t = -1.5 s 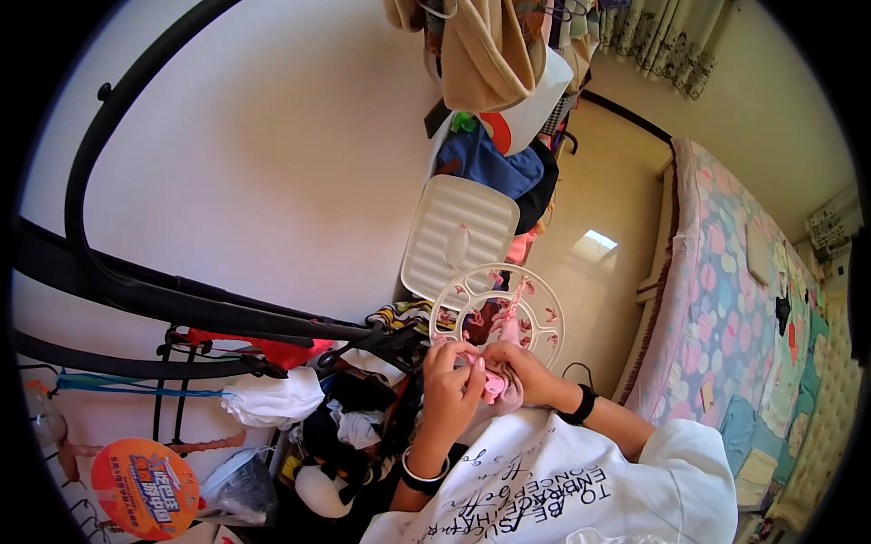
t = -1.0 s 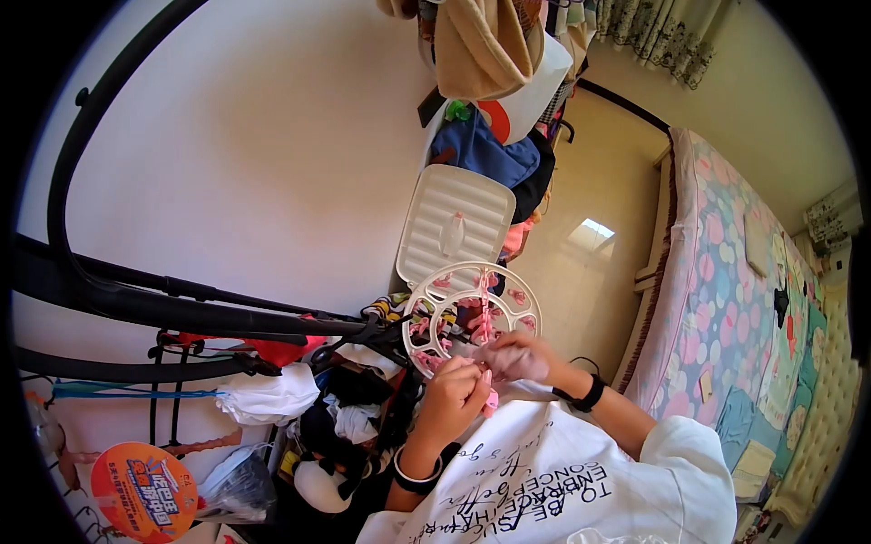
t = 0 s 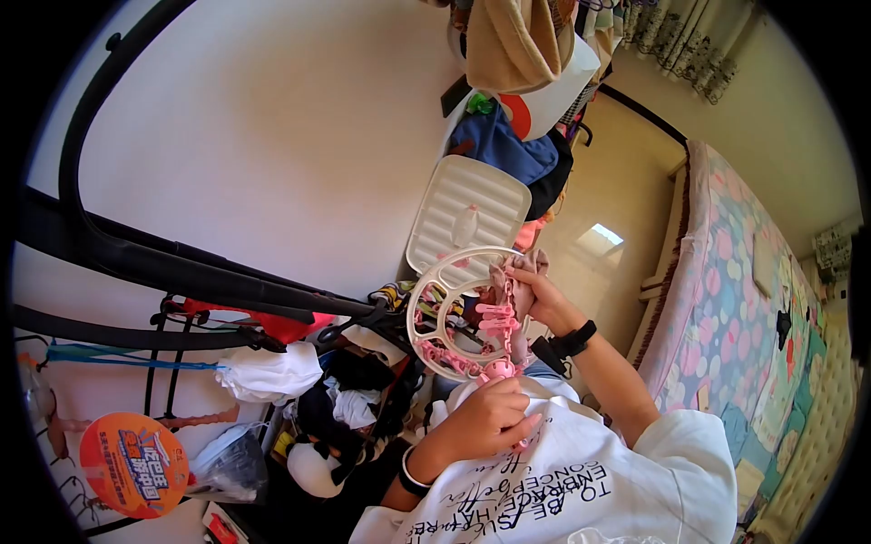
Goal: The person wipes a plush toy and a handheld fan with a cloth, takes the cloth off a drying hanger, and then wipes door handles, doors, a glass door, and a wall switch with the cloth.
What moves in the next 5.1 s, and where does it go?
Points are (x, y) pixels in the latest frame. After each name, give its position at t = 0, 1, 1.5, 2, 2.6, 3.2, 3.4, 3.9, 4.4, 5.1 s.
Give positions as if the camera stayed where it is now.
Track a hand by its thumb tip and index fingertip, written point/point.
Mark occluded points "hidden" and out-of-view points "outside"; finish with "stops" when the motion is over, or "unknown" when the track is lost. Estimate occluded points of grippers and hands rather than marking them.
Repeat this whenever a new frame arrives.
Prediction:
round white hanger with pink clips: (471, 314) (489, 314) (482, 316) (481, 316) (482, 315) (482, 310) (483, 309) (497, 303) (492, 254) (407, 164)
dusty pink cloth: (520, 286) (560, 311) (545, 369) (533, 368) (530, 378) (532, 379) (535, 378) (541, 346) (534, 254) (444, 75)
left hand: (533, 415)/(511, 421) (517, 377)/(515, 392) (515, 373)/(512, 384) (506, 368)/(505, 377) (506, 374)/(503, 381) (511, 373)/(504, 383) (515, 368)/(506, 379) (473, 335)/(480, 325) (451, 345)/(464, 347) (442, 351)/(450, 349)
right hand: (507, 269)/(507, 263) (559, 287)/(565, 279) (538, 387)/(510, 348) (518, 395)/(494, 358) (511, 410)/(478, 376) (499, 405)/(478, 370) (497, 400)/(484, 365) (513, 348)/(515, 332) (525, 227)/(523, 215) outside

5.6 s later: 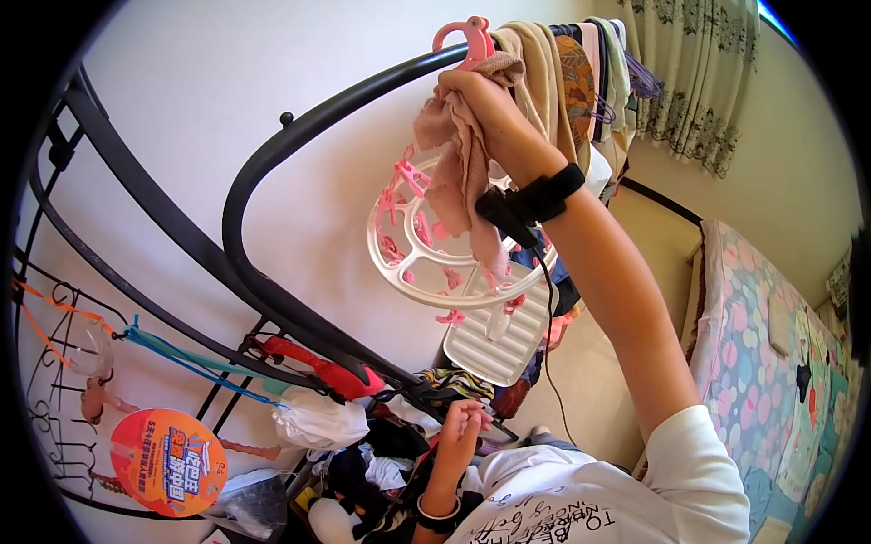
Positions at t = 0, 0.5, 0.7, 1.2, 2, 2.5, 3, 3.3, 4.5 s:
dusty pink cloth: (460, 152) (450, 149) (450, 152) (458, 163) (471, 168) (492, 169) (492, 213) (541, 278) outside
left hand: (479, 412)/(481, 404) (482, 411)/(486, 405) (483, 411)/(489, 408) (488, 413)/(493, 411) (513, 429)/(518, 425) (527, 471)/(529, 466) outside outside outside
right hand: (443, 79)/(440, 86) (431, 77)/(429, 85) (428, 80)/(428, 85) (428, 102)/(436, 93) (440, 122)/(459, 111) (468, 119)/(468, 116) (490, 168)/(491, 166) (532, 261)/(533, 255) outside

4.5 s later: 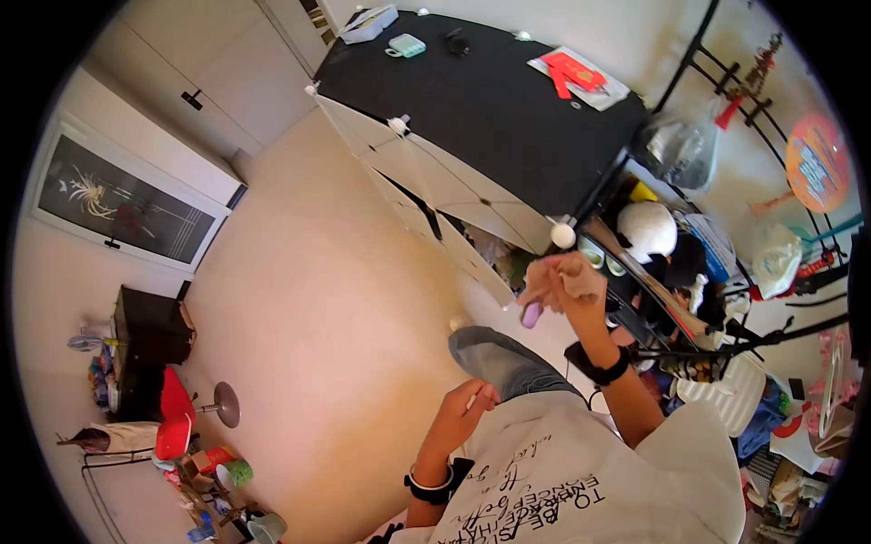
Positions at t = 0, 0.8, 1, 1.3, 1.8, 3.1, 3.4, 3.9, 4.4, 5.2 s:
dusty pink cloth: (555, 282) (306, 197) (234, 190) (208, 192) (187, 168) (196, 123) (185, 89) (188, 103) (190, 101) (200, 92)
left hand: (489, 387)/(492, 397) (225, 256)/(238, 262) (221, 205)/(226, 197) (209, 209)/(214, 209) (181, 187)/(179, 197) (166, 135)/(166, 139) (169, 117)/(169, 119) (170, 101)/(172, 101) (163, 89)/(165, 91) (165, 92)/(171, 92)
right hand: (551, 272)/(549, 271) (298, 197)/(299, 197) (230, 189)/(232, 190) (195, 188)/(197, 189) (184, 160)/(186, 162) (197, 117)/(198, 117) (184, 91)/(185, 88) (190, 102)/(189, 99) (192, 99)/(192, 97) (201, 91)/(201, 90)

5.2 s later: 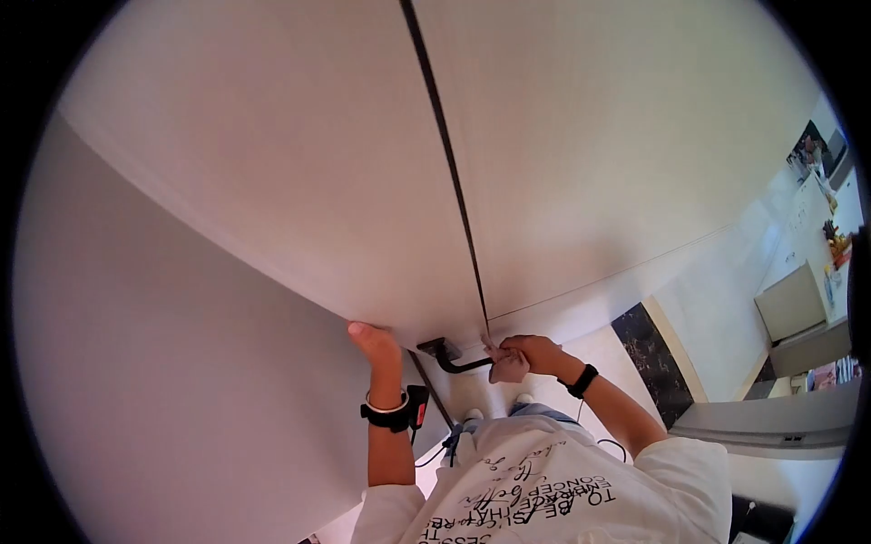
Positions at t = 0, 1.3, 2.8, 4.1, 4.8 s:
dusty pink cloth: (506, 363) (484, 382) (486, 396) (496, 400) (527, 401)
left hand: (350, 324)/(367, 287) (355, 358)/(373, 322) (365, 351)/(363, 338) (480, 527)/(477, 516) (522, 413)/(515, 395)
right hand: (512, 360)/(504, 347) (492, 383)/(490, 377) (488, 392)/(476, 387) (487, 409)/(490, 403) (519, 400)/(514, 395)

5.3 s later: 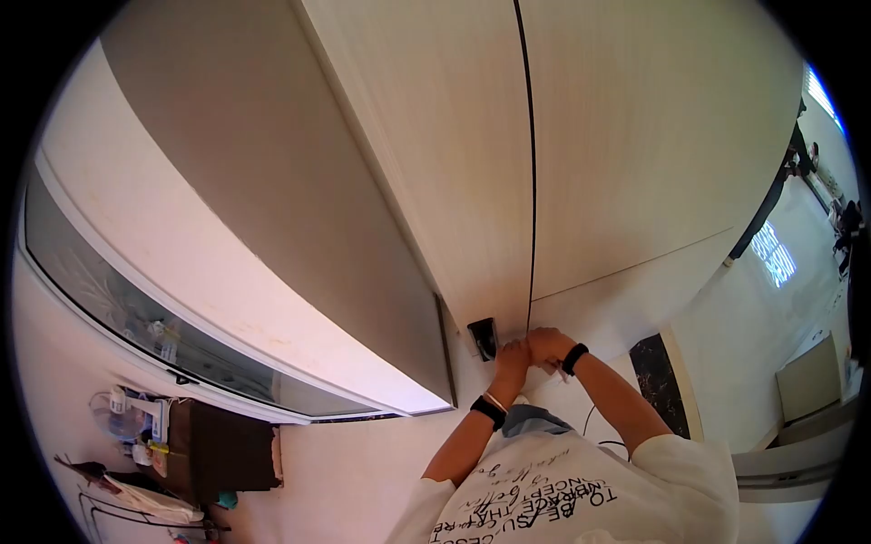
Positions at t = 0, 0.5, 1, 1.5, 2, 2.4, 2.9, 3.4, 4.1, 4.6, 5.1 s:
dusty pink cloth: (547, 364) (542, 365) (537, 365) (536, 386) (520, 370) (518, 367) (532, 358) (501, 400) (504, 408) (529, 383) (510, 391)
left hand: (523, 353)/(523, 341) (524, 356)/(526, 347) (526, 366)/(529, 349) (524, 393)/(524, 372) (506, 370)/(506, 356) (513, 365)/(521, 360) (505, 386)/(508, 394) (492, 461)/(491, 462) (458, 421)/(467, 432) (515, 365)/(513, 375) (495, 431)/(505, 433)
right hand: (530, 359)/(537, 352) (529, 353)/(534, 346) (534, 368)/(537, 349) (529, 378)/(530, 353) (534, 377)/(534, 367) (526, 378)/(530, 346) (543, 360)/(547, 340) (511, 366)/(513, 345) (524, 401)/(527, 393) (568, 427)/(572, 428) (527, 373)/(527, 371)

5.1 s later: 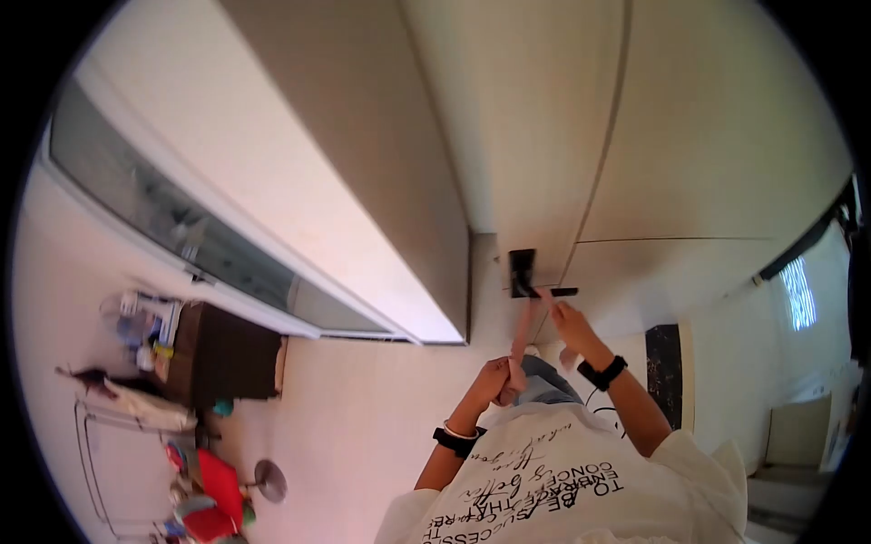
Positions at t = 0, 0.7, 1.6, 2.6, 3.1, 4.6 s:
dusty pink cloth: (531, 322) (548, 319) (526, 319) (550, 307) (539, 320) (546, 337)
left hand: (509, 358)/(518, 364) (532, 306)/(526, 308) (496, 392)/(498, 399) (520, 323)/(519, 333) (517, 385)/(512, 379) (510, 399)/(503, 404)
right hand: (551, 308)/(551, 308) (581, 380)/(582, 378) (542, 293)/(540, 284) (592, 379)/(593, 390) (583, 363)/(588, 385) (565, 389)/(574, 401)

